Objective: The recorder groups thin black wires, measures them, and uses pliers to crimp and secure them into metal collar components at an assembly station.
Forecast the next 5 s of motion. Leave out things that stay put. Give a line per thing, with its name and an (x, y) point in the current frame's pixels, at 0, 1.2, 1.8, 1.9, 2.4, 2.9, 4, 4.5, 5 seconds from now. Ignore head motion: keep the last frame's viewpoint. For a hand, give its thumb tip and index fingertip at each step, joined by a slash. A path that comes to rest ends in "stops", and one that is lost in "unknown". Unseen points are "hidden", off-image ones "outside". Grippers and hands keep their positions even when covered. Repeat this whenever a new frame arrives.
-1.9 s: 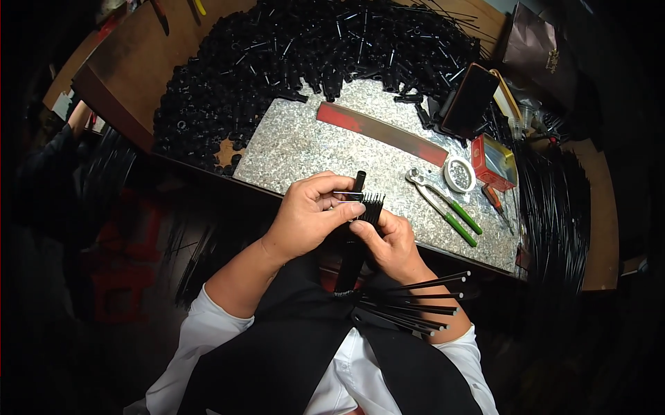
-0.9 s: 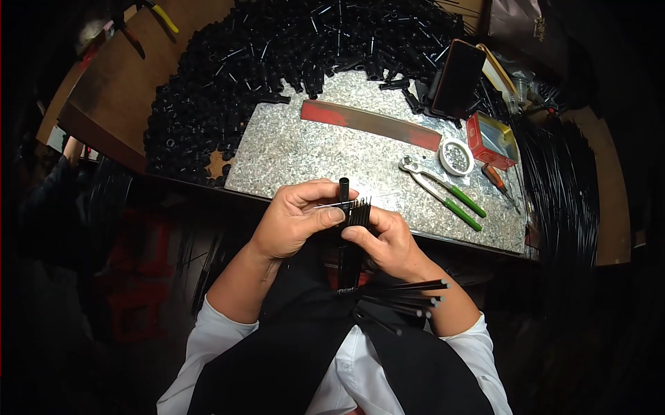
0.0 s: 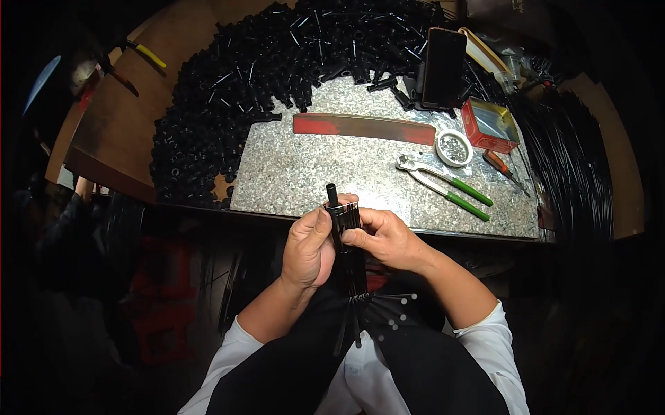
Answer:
bundle of thin black ribs with shaft: (350, 257) (347, 251) (341, 242) (345, 240) (353, 239) (357, 250) (358, 246) (355, 247) (346, 242)
black plastic collar sleeve: (382, 84) (382, 84) (382, 84) (380, 76) (356, 127) (348, 161) (350, 159) (352, 169) (341, 168)
left hand: (321, 210)/(349, 201) (313, 206)/(339, 192) (328, 201)/(354, 182) (332, 201)/(358, 183) (341, 200)/(367, 184) (348, 199)/(377, 201) (344, 199)/(371, 192) (344, 203)/(371, 191) (331, 202)/(355, 186)
right hand: (341, 235)/(341, 236) (345, 224)/(342, 221) (393, 98)/(387, 93) (389, 89)/(383, 84) (358, 110)/(352, 97) (354, 165)/(346, 133) (341, 171)/(350, 139) (360, 212)/(355, 190) (352, 210)/(367, 188)

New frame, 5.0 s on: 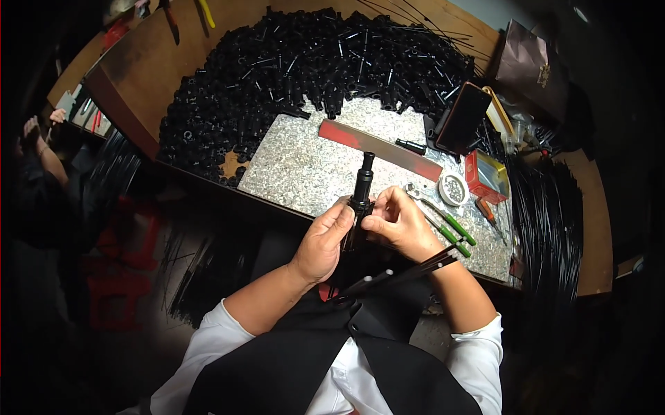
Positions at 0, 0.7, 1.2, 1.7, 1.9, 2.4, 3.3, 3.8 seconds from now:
bundle of thin black ribs with shaft: (350, 247) (335, 240) (334, 241) (328, 239) (309, 233) (262, 221) (283, 224) (271, 219)
black plastic collar sleeve: (364, 179) (332, 175) (329, 174) (323, 170) (305, 164) (258, 173) (283, 168) (258, 187)
left hand: (350, 207)/(372, 198) (326, 209)/(351, 196) (320, 207)/(345, 192) (307, 196)/(332, 183) (266, 193)/(300, 175) (269, 195)/(262, 186) (287, 199)/(282, 172) (289, 210)/(278, 191)
right hand: (362, 220)/(377, 204) (342, 217)/(339, 231) (339, 223)/(340, 232) (330, 222)/(339, 230) (310, 217)/(326, 224) (276, 216)/(292, 216) (293, 212)/(305, 214) (290, 221)/(300, 226)

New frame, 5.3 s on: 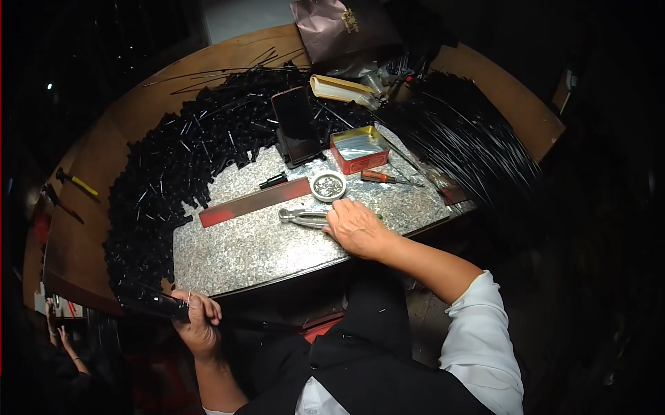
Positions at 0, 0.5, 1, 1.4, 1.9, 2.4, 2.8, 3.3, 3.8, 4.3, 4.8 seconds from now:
bundle of thin black ribs with shaft: (192, 312) (209, 311) (211, 308) (218, 306) (216, 307) (216, 303) (212, 298) (215, 301) (216, 302) (212, 306) (211, 306)
black plastic collar sleeve: (168, 307) (198, 305) (205, 298) (217, 299) (216, 298) (212, 288) (208, 283) (210, 289) (213, 290) (207, 293) (205, 293)
green-handled pliers: (324, 219) (275, 255) (271, 274) (288, 319) (283, 315) (290, 309) (279, 297) (283, 290) (282, 285) (280, 292) (279, 290)
left hand: (194, 295)/(194, 299) (241, 305)/(215, 296) (245, 317)/(223, 282) (254, 325)/(245, 293) (245, 327)/(246, 295) (241, 322)/(242, 284) (242, 311)/(237, 287) (251, 307)/(226, 276) (253, 314)/(227, 276) (240, 322)/(226, 282) (242, 320)/(222, 281)
right hand: (325, 230)/(337, 221) (293, 256)/(295, 241) (297, 270)/(294, 259) (310, 335)/(308, 323) (306, 328)/(310, 329) (310, 309)/(319, 316) (306, 306)/(301, 294) (308, 303)/(298, 282) (311, 293)/(292, 266) (306, 307)/(289, 288) (307, 301)/(290, 278)

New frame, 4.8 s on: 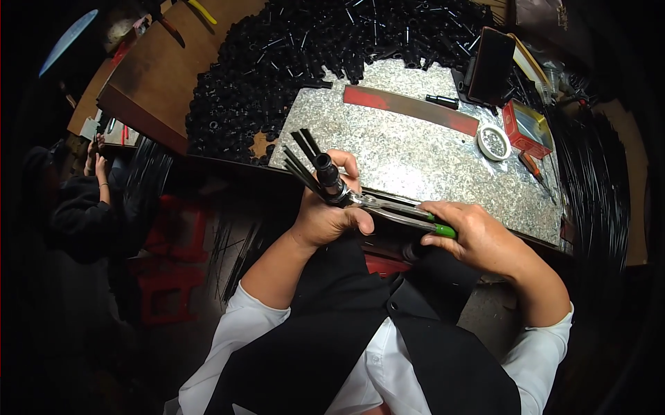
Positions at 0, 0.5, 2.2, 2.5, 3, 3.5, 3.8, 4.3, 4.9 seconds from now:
bundle of thin black ribs with shaft: (326, 193) (327, 195) (306, 177) (301, 181) (311, 202) (335, 192) (333, 182) (354, 192) (354, 192)
black plastic collar sleeve: (328, 174) (331, 181) (310, 162) (302, 166) (323, 200) (347, 191) (344, 177) (367, 186) (367, 182)
green-handled pliers: (406, 214) (416, 216) (407, 184) (387, 200) (402, 249) (415, 249) (420, 217) (424, 220) (420, 214)
left hand: (367, 231)/(350, 170) (370, 240)/(350, 178) (360, 201)/(335, 181) (360, 187)/(327, 176) (348, 253)/(357, 192) (361, 249)/(381, 197) (371, 237)/(380, 184) (394, 236)/(392, 195) (386, 240)/(388, 187)
right hand: (428, 243)/(424, 208) (446, 242)/(438, 184) (441, 191)/(454, 179) (410, 231)/(426, 213) (428, 283)/(420, 277) (446, 258)/(443, 268) (447, 247)/(459, 223) (454, 249)/(444, 211) (461, 245)/(432, 208)

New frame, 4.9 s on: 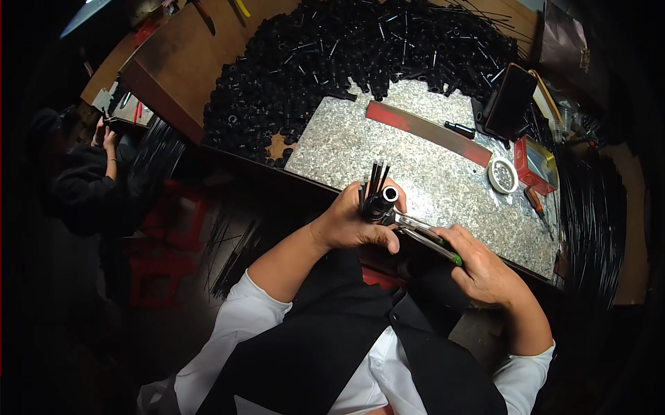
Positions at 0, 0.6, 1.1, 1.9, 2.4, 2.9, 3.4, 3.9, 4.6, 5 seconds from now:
bundle of thin black ribs with shaft: (372, 209) (363, 201) (347, 200) (310, 194) (335, 205) (348, 208) (346, 210) (354, 206) (370, 221) (360, 217)
black plastic collar sleeve: (386, 200) (371, 184) (354, 188) (346, 196) (341, 200) (356, 201) (355, 201) (362, 200) (381, 218) (370, 208)
green-handled pliers: (428, 237) (421, 232) (441, 206) (404, 231) (484, 166) (484, 161) (487, 153) (516, 159) (463, 207) (444, 209)
left hand: (398, 259)/(404, 208) (394, 236)/(392, 208) (387, 230)/(377, 191) (359, 209)/(348, 175) (376, 228)/(362, 193) (389, 232)/(375, 212) (388, 233)/(375, 202) (396, 242)/(379, 191) (408, 260)/(401, 201) (392, 258)/(387, 196)
right hand: (463, 270)/(441, 232) (430, 259)/(433, 236) (447, 235)/(453, 222) (455, 263)/(439, 250) (511, 180)/(508, 179) (500, 180)/(505, 175) (501, 175)/(507, 172) (489, 168)/(484, 172) (413, 205)/(414, 204) (394, 222)/(393, 218)

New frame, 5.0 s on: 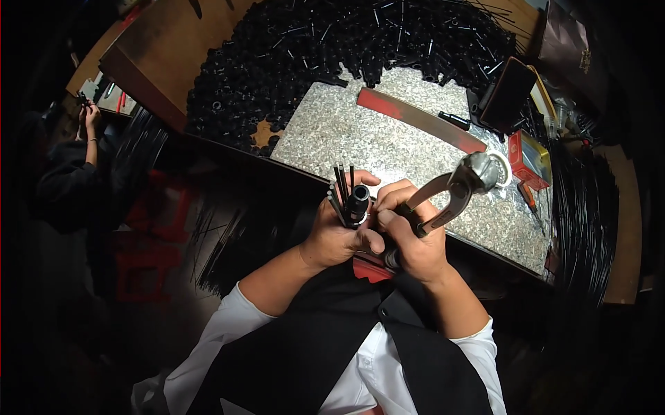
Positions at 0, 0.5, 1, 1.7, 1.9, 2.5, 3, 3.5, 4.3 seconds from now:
bundle of thin black ribs with shaft: (348, 211) (349, 212) (341, 213) (331, 210) (316, 206) (316, 202) (319, 203) (318, 203) (321, 211)
black plastic collar sleeve: (359, 201) (360, 203) (350, 206) (338, 197) (322, 190) (323, 184) (325, 184) (321, 184) (327, 198)
green-handled pliers: (436, 203) (428, 210) (423, 219) (404, 213) (412, 206) (408, 211) (405, 212) (399, 217) (400, 222)
left hand: (382, 253)/(376, 188) (378, 260)/(374, 187) (374, 255)/(362, 180) (361, 252)/(356, 211) (344, 246)/(336, 231) (346, 239)/(354, 187) (350, 237)/(357, 192) (359, 241)/(351, 181) (367, 248)/(357, 199)
right hand: (384, 216)/(383, 212) (372, 220)/(371, 216) (367, 225)/(367, 219) (358, 228)/(367, 213) (387, 235)/(394, 220) (431, 219)/(417, 179) (424, 216)/(414, 176) (422, 224)/(408, 182) (423, 226)/(408, 183)

